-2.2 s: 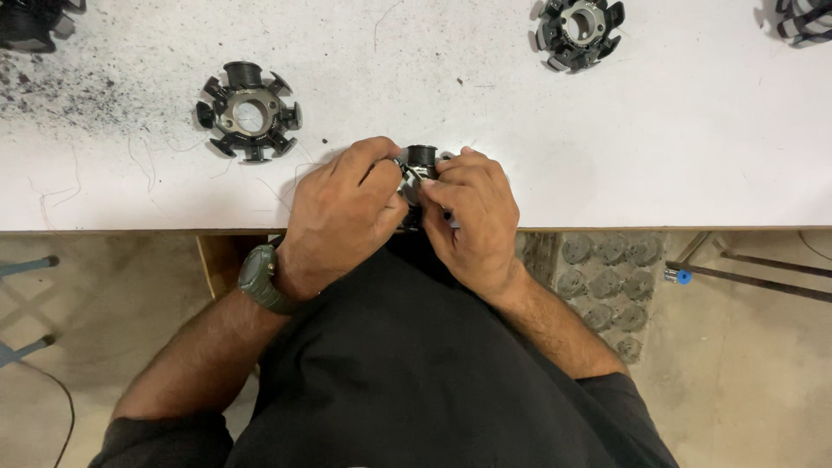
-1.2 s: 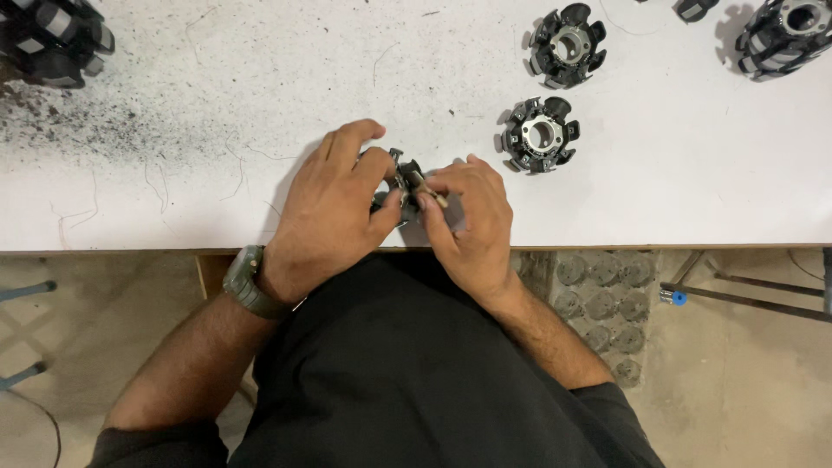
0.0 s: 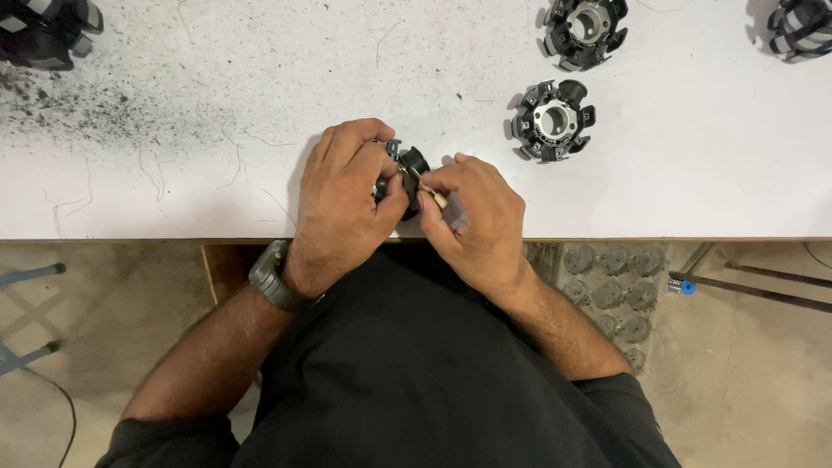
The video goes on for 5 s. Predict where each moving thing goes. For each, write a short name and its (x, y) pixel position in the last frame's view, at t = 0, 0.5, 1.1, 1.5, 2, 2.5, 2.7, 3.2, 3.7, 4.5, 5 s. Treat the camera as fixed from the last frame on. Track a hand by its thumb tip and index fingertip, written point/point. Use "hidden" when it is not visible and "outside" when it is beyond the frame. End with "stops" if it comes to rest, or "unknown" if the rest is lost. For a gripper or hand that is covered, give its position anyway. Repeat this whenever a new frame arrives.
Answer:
small blade with taped handle: (432, 192) (425, 192) (438, 188) (438, 186) (438, 183) (437, 183) (437, 180) (435, 183) (439, 173) (432, 197) (420, 187)
black stator with metal hub: (390, 181) (391, 182) (391, 182) (393, 184) (393, 183) (395, 184) (396, 186) (396, 184) (403, 187) (400, 195) (403, 196)
left hand: (395, 179)/(388, 176) (395, 181)/(389, 176) (388, 175)/(374, 157) (378, 168)/(381, 151) (375, 173)/(380, 157) (371, 174)/(380, 162) (383, 175)/(389, 159) (384, 167)/(390, 150) (383, 171)/(388, 155) (374, 192)/(376, 176) (384, 196)/(383, 177)

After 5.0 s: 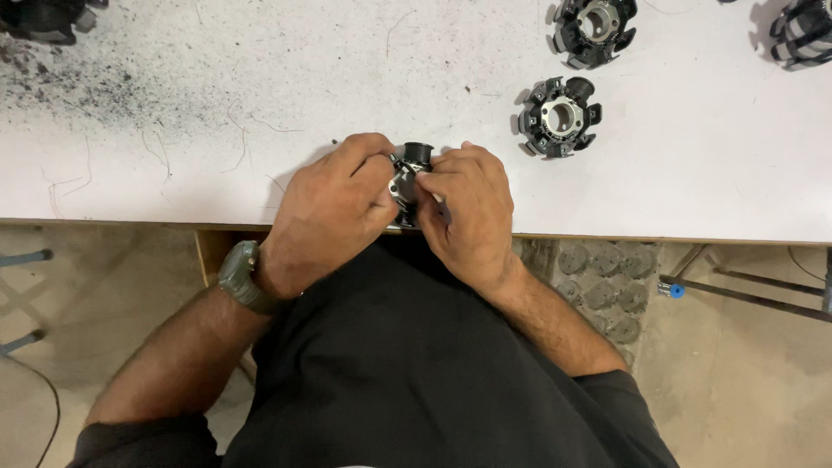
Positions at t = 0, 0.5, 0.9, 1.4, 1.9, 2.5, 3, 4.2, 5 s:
small blade with taped handle: (424, 179) (646, 171) (654, 170) (649, 176) (671, 174) (586, 144) (568, 150) (444, 179) (437, 178)
black stator with metal hub: (560, 117) (560, 117) (563, 135) (616, 18) outside stops
black stator with metal hub: (410, 186) (497, 163) (574, 121) outside outside stops
black stator with metal hub: (594, 26) (594, 26) (594, 26) (606, 34) (807, 59) stops
black stator with metal hub: hidden hidden hidden hidden hidden outside (210, 76) (403, 169) (403, 170)
black stator with metal hub: hidden hidden hidden hidden hidden outside (217, 89) (192, 74) (192, 74)
black stator with metal hub: hidden hidden hidden hidden hidden outside (226, 100) hidden hidden
left hand: (387, 188)/(387, 168) (490, 210)/(495, 119) (552, 177)/(566, 83) (625, 68)/outside (565, 192)/(597, 114) outside (262, 144)/outside (406, 175)/(397, 158) (408, 172)/(403, 165)
right hand: (426, 189)/(427, 179) (635, 188)/(662, 186) (654, 185)/(672, 184) (646, 187)/(666, 186) (670, 190)/(688, 189) (589, 154)/(610, 143) (572, 160)/(590, 146) (439, 185)/(449, 168) (430, 178)/(436, 164)

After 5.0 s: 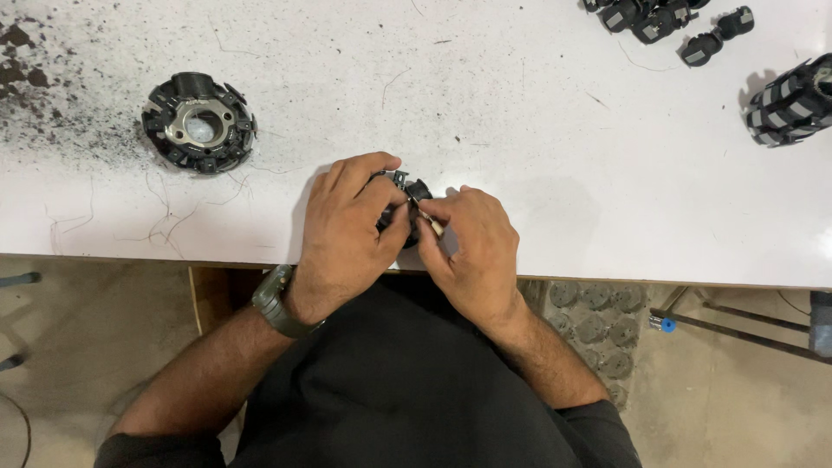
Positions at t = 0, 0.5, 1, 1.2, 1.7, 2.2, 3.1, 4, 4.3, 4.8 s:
small blade with taped handle: (429, 220) (423, 223) (441, 222) (434, 222) (431, 231) (426, 225) (502, 202) (454, 217) (456, 226) (472, 214)
black stator with metal hub: (397, 211) (399, 214) (397, 216) (393, 216) (402, 221) (400, 223) (480, 209) (572, 163) stops
black stator with metal hub: (199, 122) (199, 122) (199, 122) (199, 122) (199, 122) (199, 122) (199, 122) (415, 222) (409, 221) (416, 222)
left hand: (401, 212)/(397, 206) (397, 216)/(392, 211) (392, 210)/(387, 180) (386, 203)/(386, 186) (388, 208)/(385, 193) (384, 215)/(377, 202) (276, 143)/(174, 71) (434, 244)/(410, 216) (365, 230)/(350, 235) (418, 213)/(433, 194)
right hand: (422, 219)/(428, 207) (421, 226)/(420, 214) (431, 219)/(438, 214) (423, 220)/(432, 214) (420, 229)/(429, 221) (416, 226)/(424, 216) (489, 207)/(501, 202) (453, 224)/(462, 216) (444, 222)/(454, 217) (471, 223)/(486, 214)

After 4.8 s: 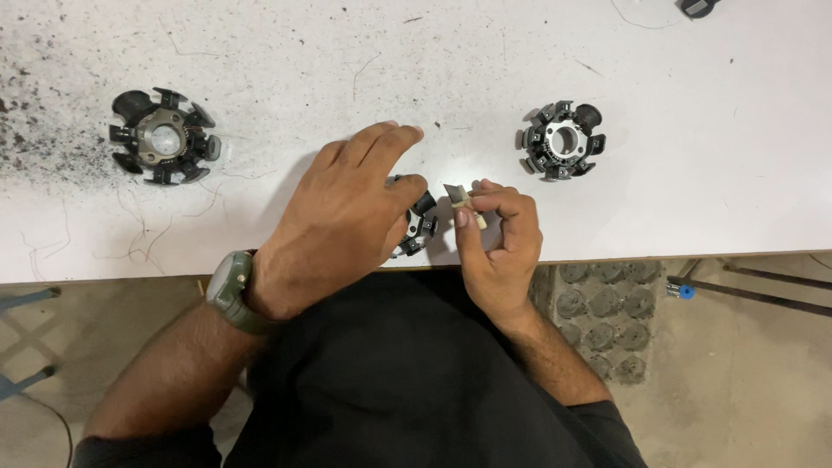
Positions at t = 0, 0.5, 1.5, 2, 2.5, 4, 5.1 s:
small blade with taped handle: (462, 202) (443, 212) (438, 238) stops
left hand: (402, 207)/(415, 186) (350, 150)/(350, 135) (404, 226)/(400, 216) (410, 221)/(402, 212) (409, 220)/(401, 211) (410, 226)/(407, 211) (412, 222)/(406, 207)
right hand: (461, 211)/(475, 201) (434, 215)/(448, 207) (428, 237)/(437, 225) (433, 236)/(442, 225) (432, 239)/(438, 228) (432, 242)/(442, 234) (432, 236)/(437, 230)

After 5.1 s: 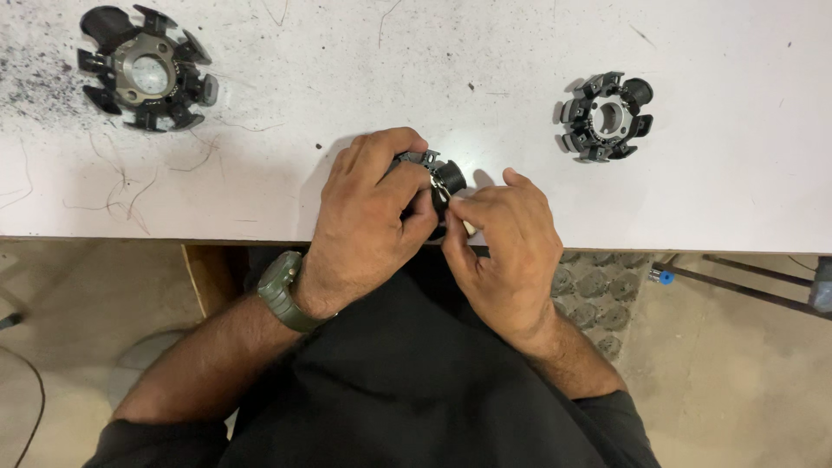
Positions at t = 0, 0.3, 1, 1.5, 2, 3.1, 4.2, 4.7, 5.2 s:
small blade with taped handle: (462, 217) (475, 212) (462, 206) (454, 213) (449, 217) (630, 135) (430, 210) stops
black stator with metal hub: (424, 195) (425, 200) (425, 202) (430, 208) (432, 210) (597, 125) stops
black stator with metal hub: (147, 70) (147, 70) (147, 70) (147, 70) (147, 70) (326, 156) (387, 192) stops
left hand: (428, 195)/(425, 178) (416, 192)/(420, 159) (409, 193)/(417, 169) (410, 199)/(410, 181) (411, 207)/(410, 190) (337, 189)/(318, 71) (389, 195)/(380, 181) (397, 191)/(388, 181) (391, 189)/(382, 186)
right hand: (449, 213)/(457, 207) (465, 208)/(478, 203) (447, 206)/(458, 200) (443, 214)/(455, 208) (439, 220)/(452, 220) (616, 143)/(639, 143) (419, 209)/(428, 198) stops

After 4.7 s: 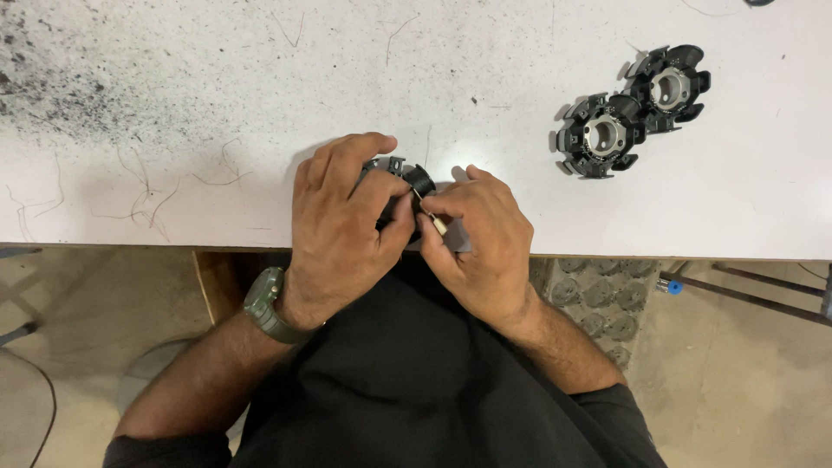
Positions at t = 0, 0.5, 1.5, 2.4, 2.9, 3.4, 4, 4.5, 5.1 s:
small blade with taped handle: (433, 217) (435, 219) (453, 201) (446, 199) (433, 217) (428, 219) (527, 208) (667, 208) (664, 215)
black stator with metal hub: (668, 88) (668, 88) (668, 88) (668, 88) (668, 88) (668, 88) (668, 88) (678, 88) (782, 67)
black stator with metal hub: (394, 200) (397, 199) (392, 199) (390, 198) (403, 205) (403, 208) (414, 213) (606, 115) (740, 86)
left hand: (404, 200)/(395, 190) (398, 198)/(390, 195) (360, 173)/(337, 162) (375, 197)/(380, 182) (386, 193)/(383, 178) (374, 204)/(373, 194) (433, 241)/(405, 147) (606, 176)/(652, 88) (713, 129)/(816, 51)
right hand: (423, 218)/(432, 203) (421, 217)/(430, 206) (445, 203)/(459, 194) (429, 194)/(442, 185) (417, 216)/(426, 206) (415, 213)/(425, 207) (514, 217)/(540, 217) (665, 223)/(689, 223) (663, 225)/(688, 228)

